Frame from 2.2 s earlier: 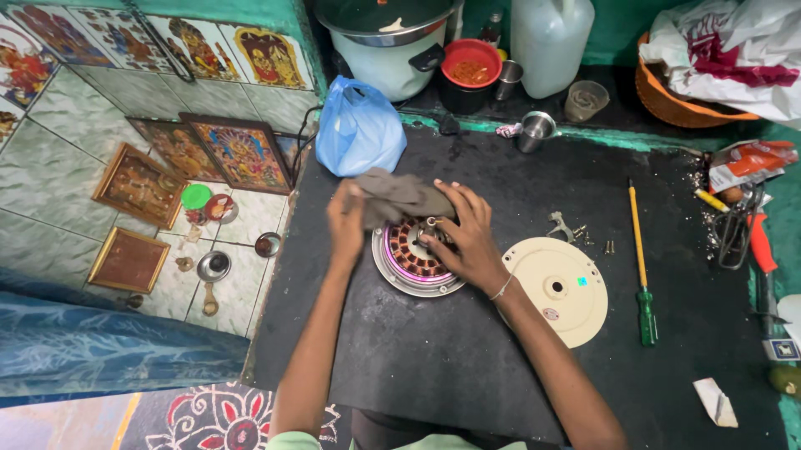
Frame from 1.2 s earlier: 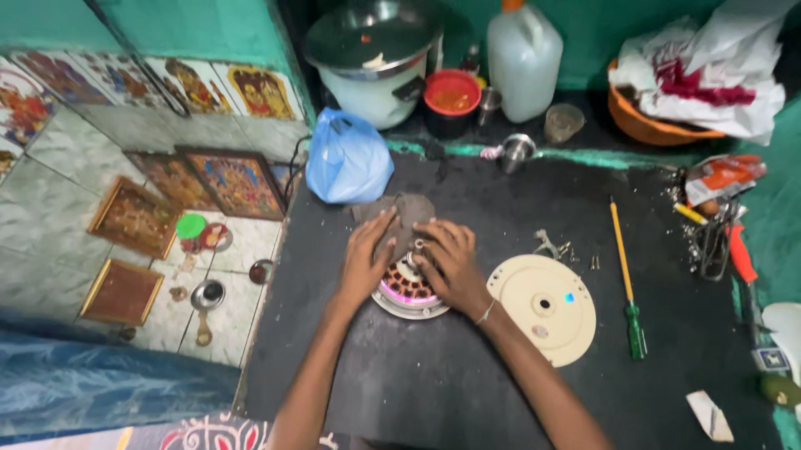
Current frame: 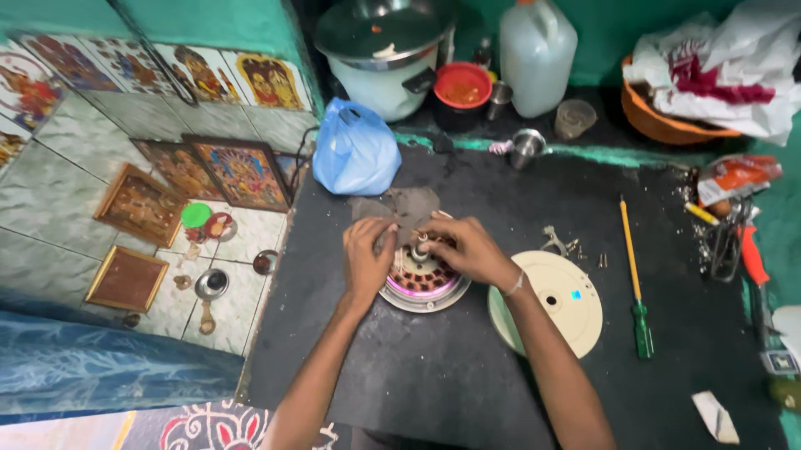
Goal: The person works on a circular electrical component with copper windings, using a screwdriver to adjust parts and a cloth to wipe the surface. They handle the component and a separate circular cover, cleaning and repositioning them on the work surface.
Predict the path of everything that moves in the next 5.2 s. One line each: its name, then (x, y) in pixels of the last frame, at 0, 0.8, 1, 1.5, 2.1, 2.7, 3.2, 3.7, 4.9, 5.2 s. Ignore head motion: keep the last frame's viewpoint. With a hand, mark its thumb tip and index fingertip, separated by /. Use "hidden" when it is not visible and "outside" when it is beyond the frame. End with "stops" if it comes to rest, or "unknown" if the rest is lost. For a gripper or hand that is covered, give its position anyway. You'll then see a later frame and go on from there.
grey-brown cleaning cloth: (400, 207) (402, 214) (362, 208) (386, 207) (390, 204) stops
left hand: (394, 230)/(394, 220) (387, 229)/(386, 223) (323, 212)/(322, 208) (369, 232)/(375, 221) (369, 232)/(377, 224) stops
right hand: (424, 247)/(417, 232) (421, 253)/(410, 237) (417, 253)/(421, 235) (422, 258)/(408, 240) (431, 253)/(411, 241) (424, 259)/(409, 246) (426, 263)/(407, 242) (436, 274)/(432, 231) (460, 250)/(446, 232) (459, 251)/(447, 229)

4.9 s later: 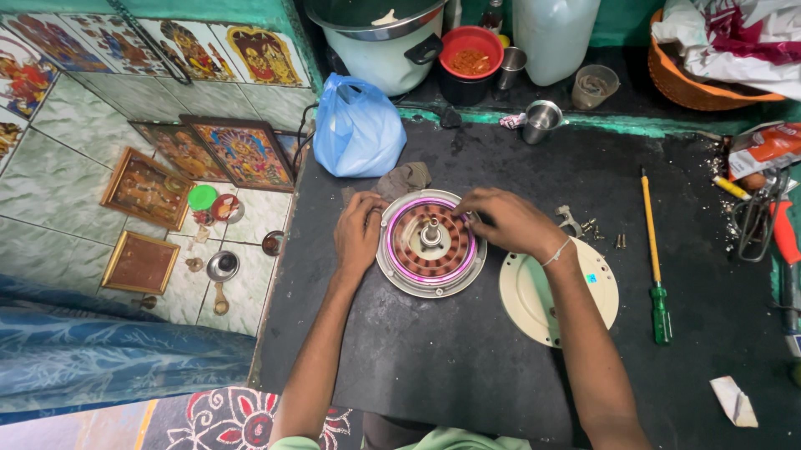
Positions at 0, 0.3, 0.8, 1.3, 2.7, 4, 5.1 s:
grey-brown cleaning cloth: (398, 181) (397, 181) (398, 181) (397, 182) (397, 182) (380, 190) (380, 190)
left hand: (377, 212)/(384, 205) (376, 213)/(385, 206) (375, 212)/(384, 206) (376, 212)/(384, 206) (376, 211)/(384, 206) (430, 249)/(422, 215) (441, 249)/(424, 221)
right hand: (469, 230)/(454, 211) (468, 230)/(455, 208) (467, 232)/(454, 209) (422, 250)/(407, 208) (436, 257)/(437, 227) (438, 255)/(436, 223) (454, 309)/(434, 295)

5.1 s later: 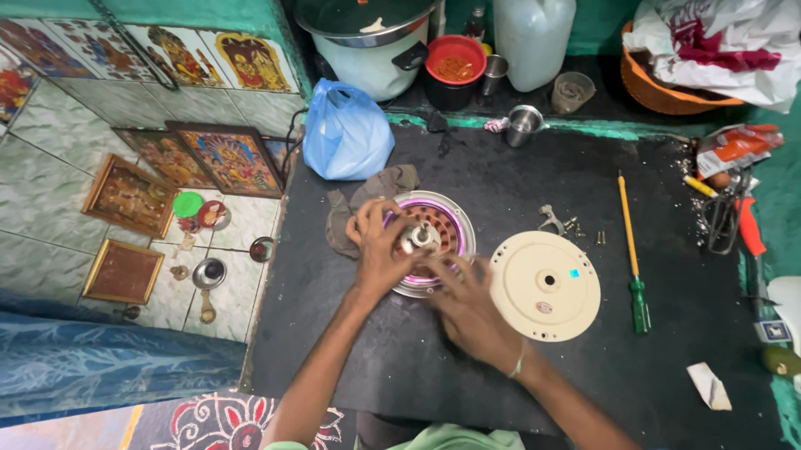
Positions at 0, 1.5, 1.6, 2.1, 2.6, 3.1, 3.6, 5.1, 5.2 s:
right hand: (446, 313)/(427, 300) (400, 368)/(397, 364) (400, 368)/(397, 363) (408, 347)/(399, 331) (469, 206)/(458, 197) (470, 205)/(457, 196) (449, 216)/(430, 205) (476, 205)/(458, 207) (472, 206)/(460, 203)

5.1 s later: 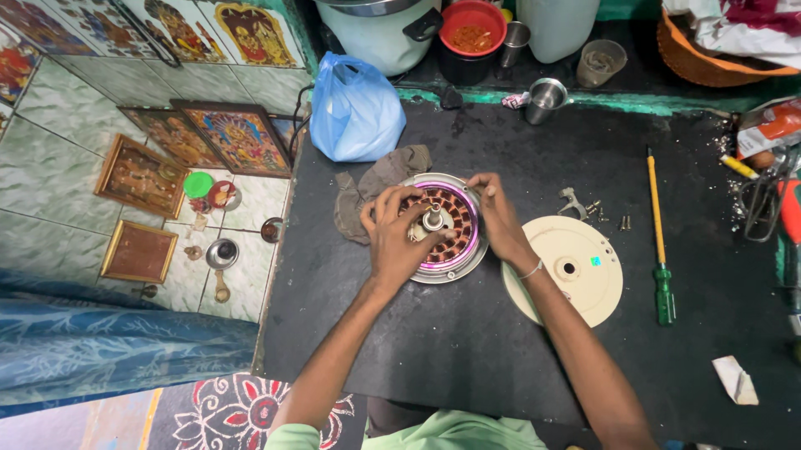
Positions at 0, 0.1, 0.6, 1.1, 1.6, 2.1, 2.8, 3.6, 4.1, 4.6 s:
grey-brown cleaning cloth: (379, 177) (379, 177) (379, 177) (379, 177) (395, 169) (381, 200) (416, 195) (417, 201) (405, 193) (381, 186)
left hand: (452, 238)/(432, 214) (452, 240)/(431, 215) (441, 233)/(407, 215) (443, 253)/(427, 217) (378, 190)/(372, 175) (360, 197)/(373, 181) (455, 221)/(434, 215) (429, 200)/(422, 181) (409, 178)/(405, 169) (371, 165)/(376, 151)
right hand: (491, 183)/(472, 185) (487, 184)/(474, 180) (484, 182)/(471, 176) (481, 183)/(467, 178) (482, 183)/(469, 177) (467, 213)/(458, 185) (487, 194)/(466, 180) (478, 190)/(463, 177) (472, 194)/(462, 181) (469, 197)/(461, 182)

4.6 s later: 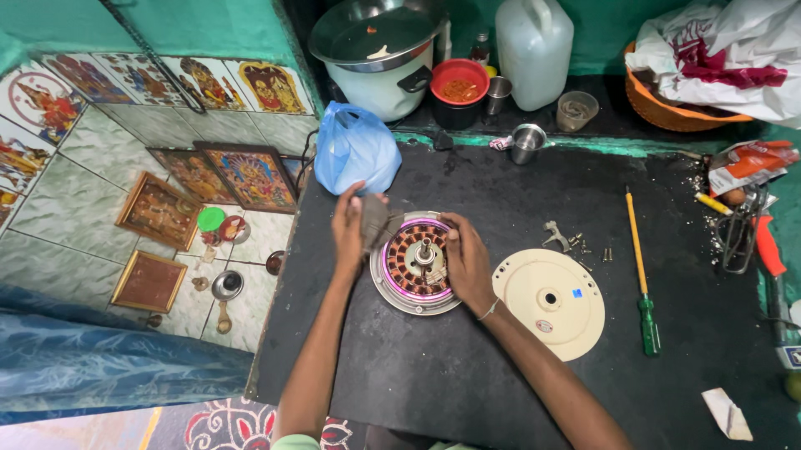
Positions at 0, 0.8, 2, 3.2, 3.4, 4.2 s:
grey-brown cleaning cloth: (373, 221) (387, 233) (393, 233) (388, 230) stops
left hand: (364, 203)/(369, 190) (391, 216)/(378, 228) (395, 223)/(404, 222) (390, 217)/(402, 215) stops
right hand: (451, 230)/(445, 216) (446, 232)/(441, 220) (388, 292)/(418, 247) (417, 254)/(417, 237) (415, 259)/(413, 247) (401, 294)/(428, 236)

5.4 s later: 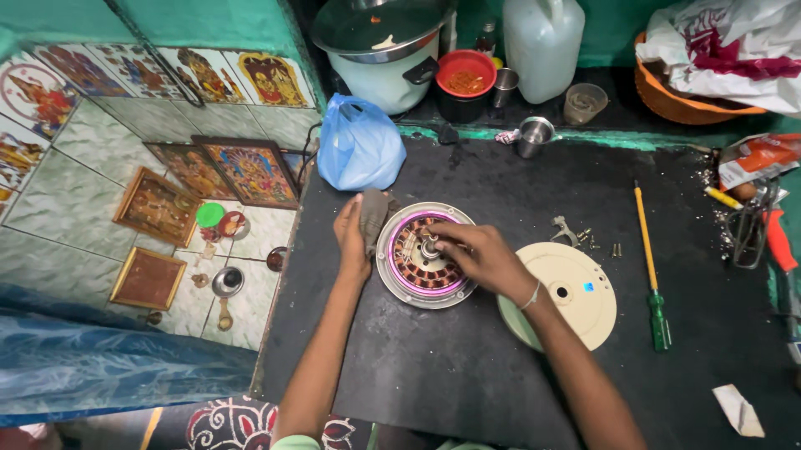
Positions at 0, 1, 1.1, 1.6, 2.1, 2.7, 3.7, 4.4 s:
grey-brown cleaning cloth: (373, 216) (359, 235) (364, 235) (387, 246) (396, 276) (410, 272) (414, 257) (426, 230)
round fan motor with copper windings: (428, 255) (433, 255) (433, 256) (434, 249) (435, 253) (454, 246) (459, 228) (457, 225)
left hand: (360, 202)/(372, 197) (358, 222)/(361, 208) (368, 232)/(372, 214) (408, 258)/(407, 199) (407, 265)/(411, 204) (415, 256)/(417, 210) (418, 234)/(419, 216) (426, 223)/(418, 207)
right hand: (439, 246)/(430, 225) (416, 219)/(420, 247) (422, 212)/(429, 243) (477, 191)/(489, 226) (491, 192)/(495, 223) (479, 185)/(466, 182) (482, 217)/(475, 217) (482, 212)/(471, 210)

